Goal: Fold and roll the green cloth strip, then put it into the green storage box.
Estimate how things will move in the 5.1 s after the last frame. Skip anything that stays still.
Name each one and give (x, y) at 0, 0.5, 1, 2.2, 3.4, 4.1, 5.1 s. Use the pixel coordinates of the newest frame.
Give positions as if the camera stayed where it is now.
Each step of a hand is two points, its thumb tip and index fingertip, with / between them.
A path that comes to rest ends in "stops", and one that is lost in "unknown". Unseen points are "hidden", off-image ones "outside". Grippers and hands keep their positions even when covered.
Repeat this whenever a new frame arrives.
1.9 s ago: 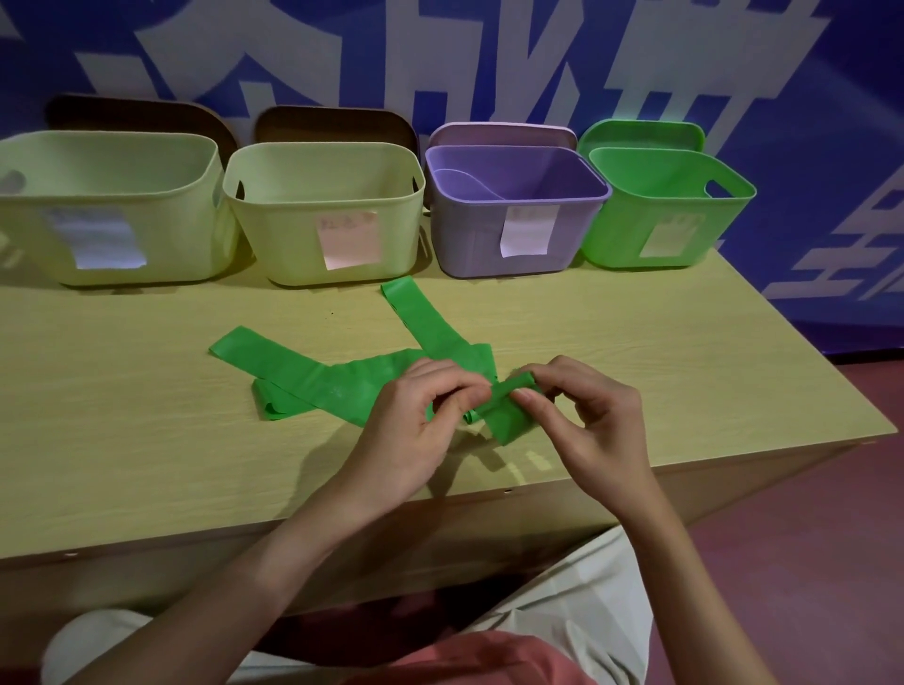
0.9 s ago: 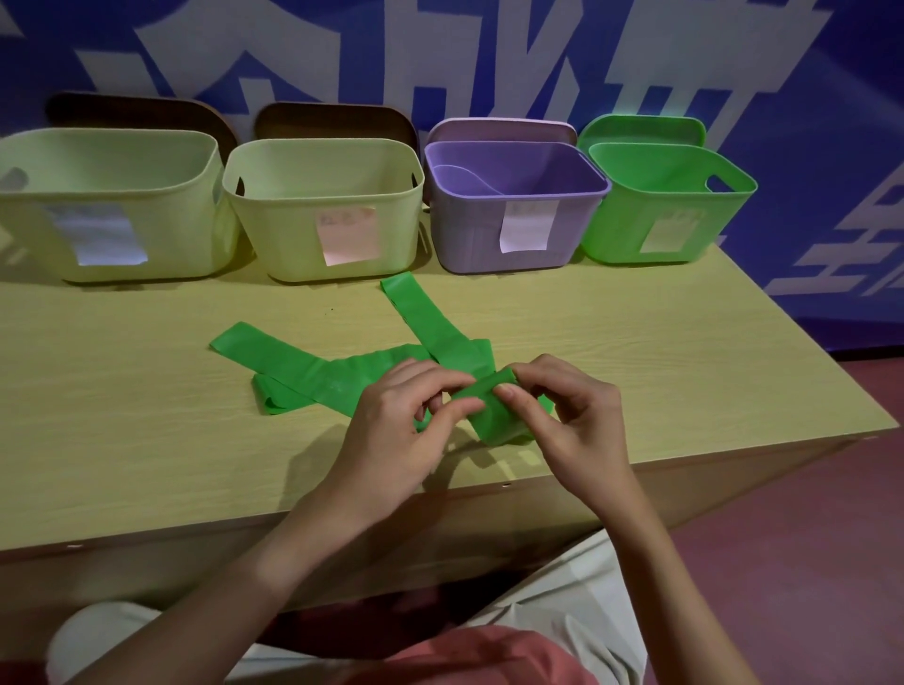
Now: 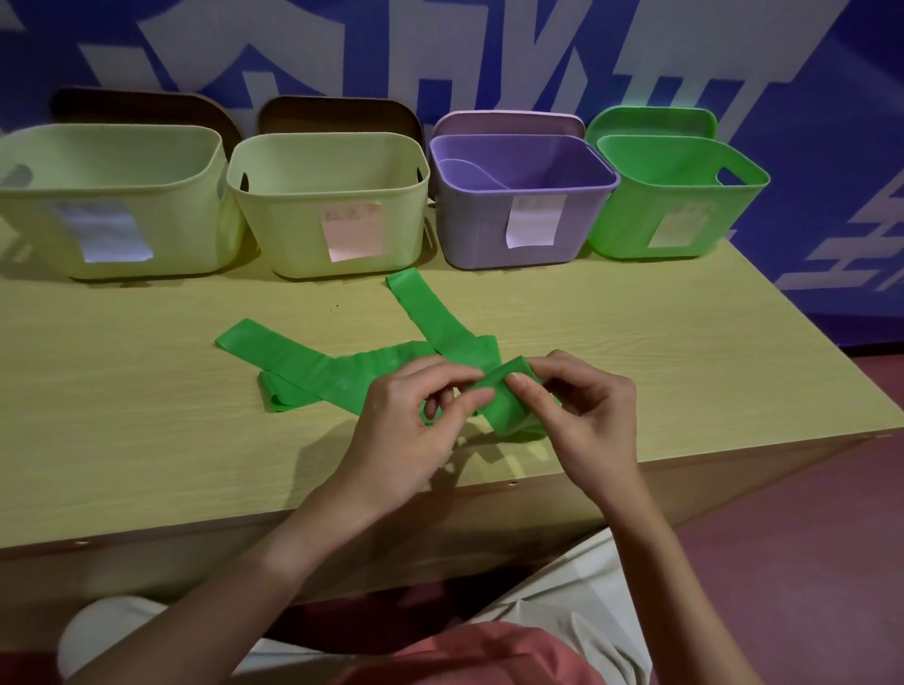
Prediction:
green cloth strip: (508, 395) (511, 403) (507, 408) (502, 392) (518, 405) (515, 409) (516, 413)
left hand: (488, 386)/(487, 369) (481, 378)/(499, 395) (480, 390)/(500, 373) (472, 379)/(495, 373) (486, 381)/(487, 423) (490, 388)/(495, 399) (478, 396)/(500, 393)
right hand: (511, 376)/(505, 370) (513, 383)/(501, 365) (504, 392)/(504, 379) (506, 380)/(500, 343) (521, 390)/(513, 373) (507, 393)/(500, 369) (512, 402)/(508, 362)

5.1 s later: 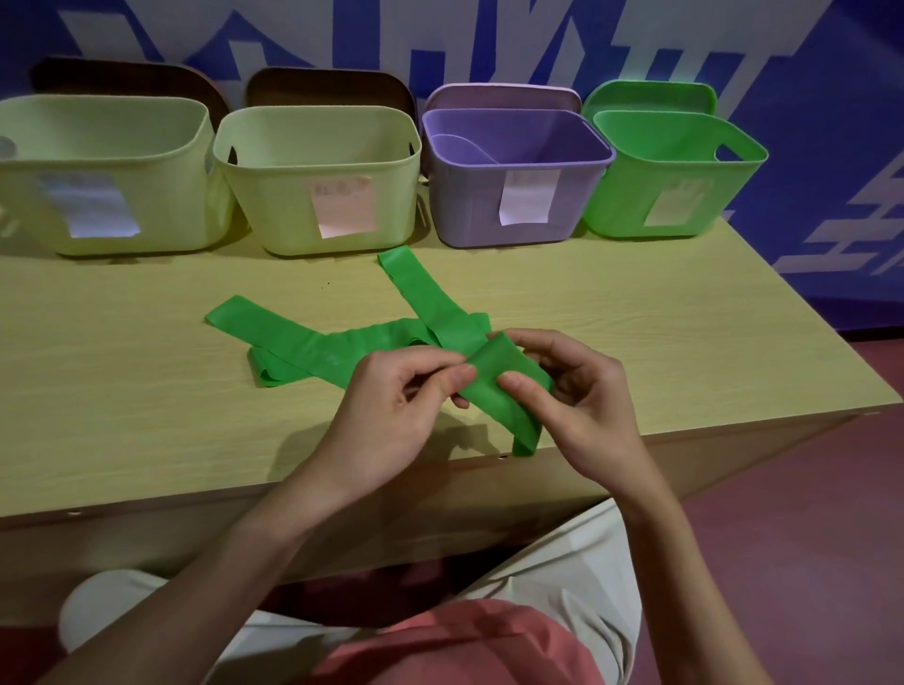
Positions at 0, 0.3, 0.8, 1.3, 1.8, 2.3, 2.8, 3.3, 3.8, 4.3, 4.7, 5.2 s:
green cloth strip: (504, 384) (510, 387) (505, 390) (511, 392) (507, 384) (516, 384) (515, 381) (518, 381) (518, 376) (524, 383) (517, 382) (507, 391)
left hand: (466, 367)/(487, 364) (480, 365)/(488, 392) (474, 382)/(485, 358) (481, 382)/(496, 408) (479, 375)/(484, 378) (482, 373)/(500, 394) (485, 374)/(499, 371) (486, 366)/(494, 407) (500, 373)/(493, 358) (494, 375)/(505, 408) (504, 390)/(512, 367) (469, 368)/(487, 381)
right hand: (500, 373)/(497, 334) (499, 370)/(494, 349) (492, 383)/(490, 352) (501, 381)/(494, 368) (501, 375)/(496, 355) (506, 368)/(506, 335) (500, 373)/(504, 340) (516, 363)/(509, 331) (512, 358)/(514, 333) (521, 372)/(512, 325) (513, 369)/(512, 338) (497, 376)/(497, 344)

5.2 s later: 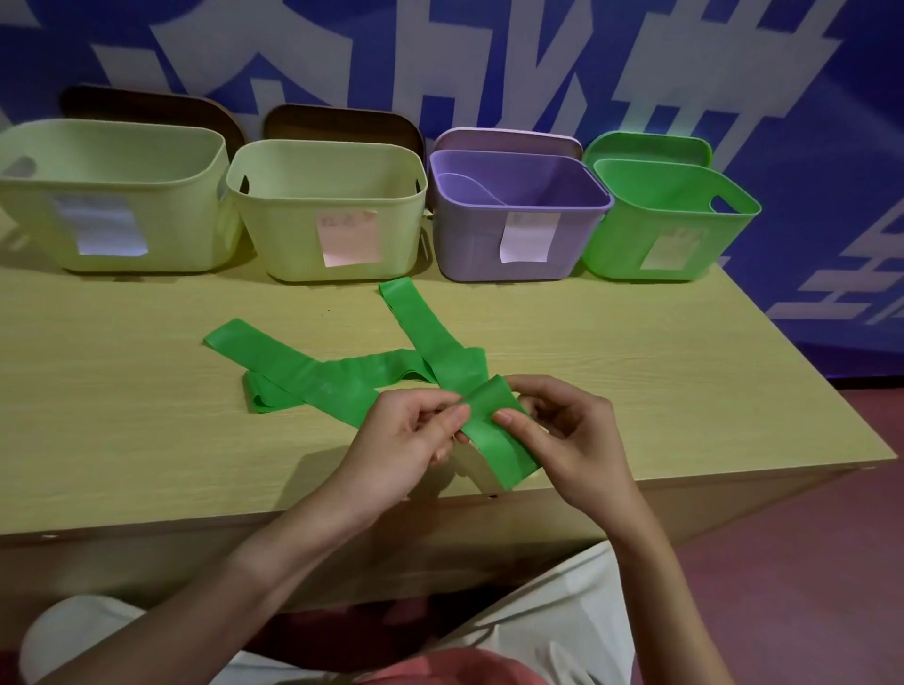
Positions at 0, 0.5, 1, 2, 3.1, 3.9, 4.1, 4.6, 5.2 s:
green cloth strip: (499, 429) (503, 428) (503, 411) (512, 401) (500, 414) (506, 419) (521, 385) (643, 203) (680, 222)
left hand: (462, 404)/(479, 418) (481, 408)/(488, 416) (473, 391)/(486, 420) (481, 387)/(513, 396) (478, 414)/(494, 434) (491, 418)/(513, 427) (511, 386)/(528, 393) (629, 211)/(625, 210) (668, 222)/(672, 219)
right hand: (490, 414)/(491, 382) (493, 408)/(491, 382) (508, 396)/(498, 360) (514, 395)/(512, 357) (502, 418)/(504, 369) (519, 416)/(503, 378) (529, 385)/(517, 349) (688, 220)/(688, 206) (724, 200)/(738, 193)

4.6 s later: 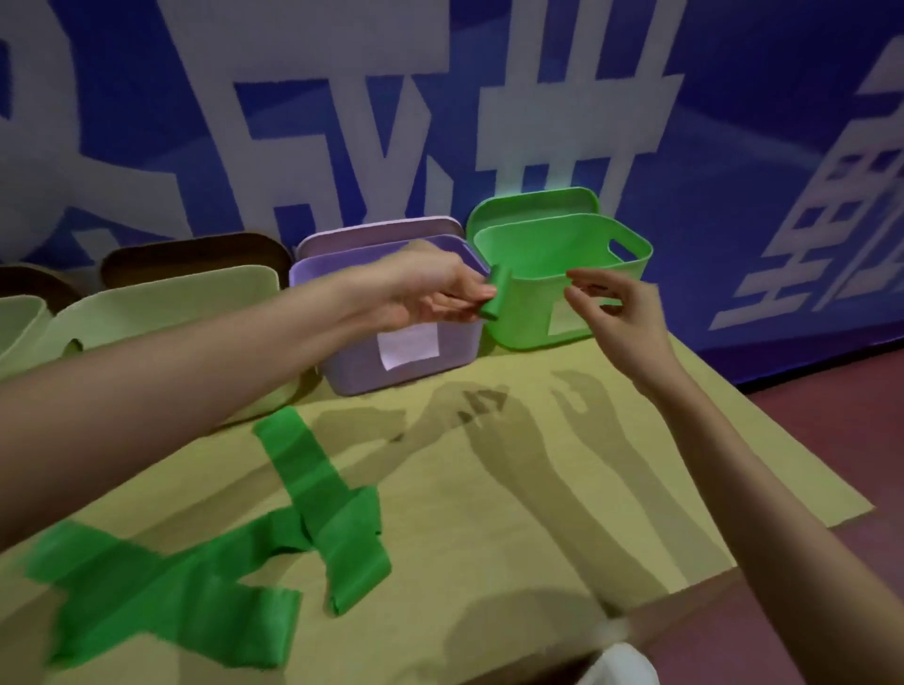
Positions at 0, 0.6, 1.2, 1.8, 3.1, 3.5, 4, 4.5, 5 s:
green cloth strip: (496, 292) (582, 271) (589, 284) (589, 269) hidden hidden hidden hidden hidden
green cloth strip: (162, 593) hidden hidden hidden (166, 579) (162, 578) (195, 535) (94, 583) outside
left hand: (494, 296)/(495, 291) (575, 270)/(576, 267) (589, 282)/(579, 277) (569, 223)/(561, 230) (153, 589)/(167, 571) (198, 613)/(188, 524) (101, 535)/(123, 511) outside outside
right hand: (566, 288)/(566, 271) (621, 240)/(635, 229) (622, 243)/(631, 233) (620, 220)/(640, 206) (270, 631)/(271, 555) (241, 569)/(249, 571) (273, 520)/(256, 550) (220, 597)/(212, 605) outside

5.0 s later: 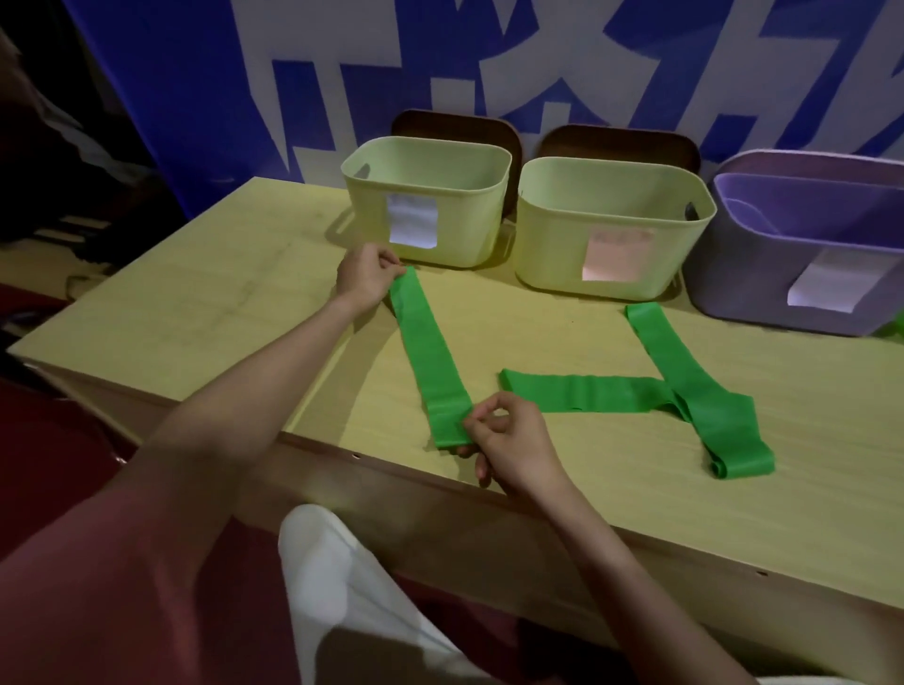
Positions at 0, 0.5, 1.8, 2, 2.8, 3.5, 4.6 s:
left hand: (403, 267)/(395, 262) (437, 425)/(439, 417) (433, 435)/(440, 399) (429, 433)/(437, 395) (439, 457)/(439, 454) (408, 493)/(431, 448) (441, 476)/(427, 425)
right hand: (469, 419)/(473, 420) (466, 411)/(463, 423) (473, 455)/(470, 451) (467, 459)/(465, 454) (470, 451)/(466, 452) (474, 461)/(472, 444) (467, 456)/(467, 433)

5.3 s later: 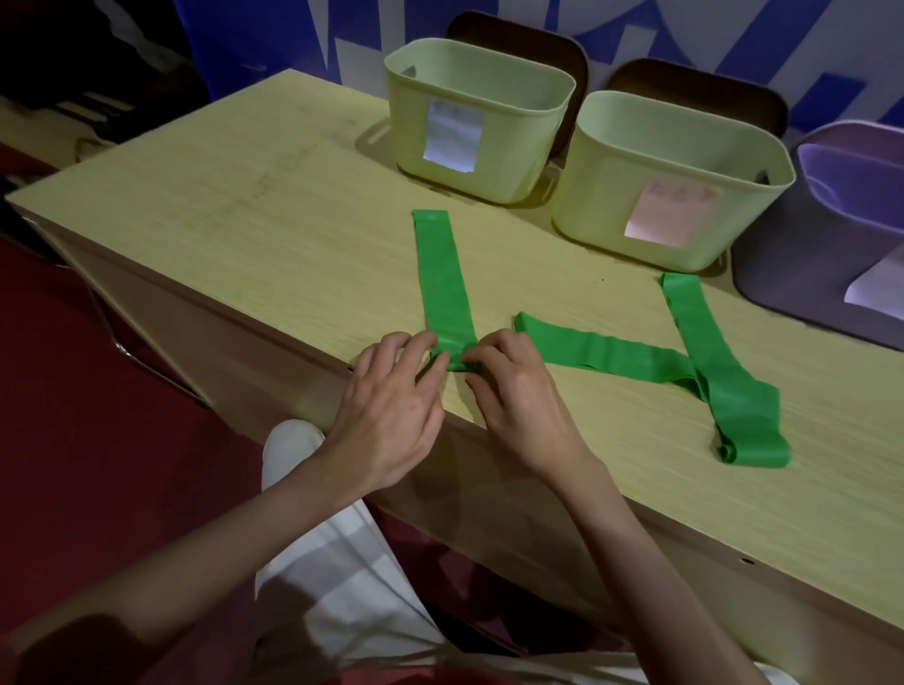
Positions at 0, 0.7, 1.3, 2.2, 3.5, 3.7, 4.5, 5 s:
green cloth strip: (444, 290) (441, 293) (441, 304) (445, 318) (446, 316) (444, 313) (443, 312) (455, 331)
left hand: (433, 391)/(435, 359) (436, 358)/(442, 354) (440, 368)/(437, 358) (440, 389)/(435, 386) (427, 380)/(431, 376) (429, 375)/(431, 374) (433, 379)/(432, 367) (444, 364)/(451, 354)
right hand: (475, 374)/(470, 357) (460, 371)/(461, 355) (466, 377)/(472, 354) (467, 401)/(469, 380) (469, 393)/(481, 366) (469, 388)/(483, 355) (476, 386)/(471, 360) (468, 379)/(470, 351)

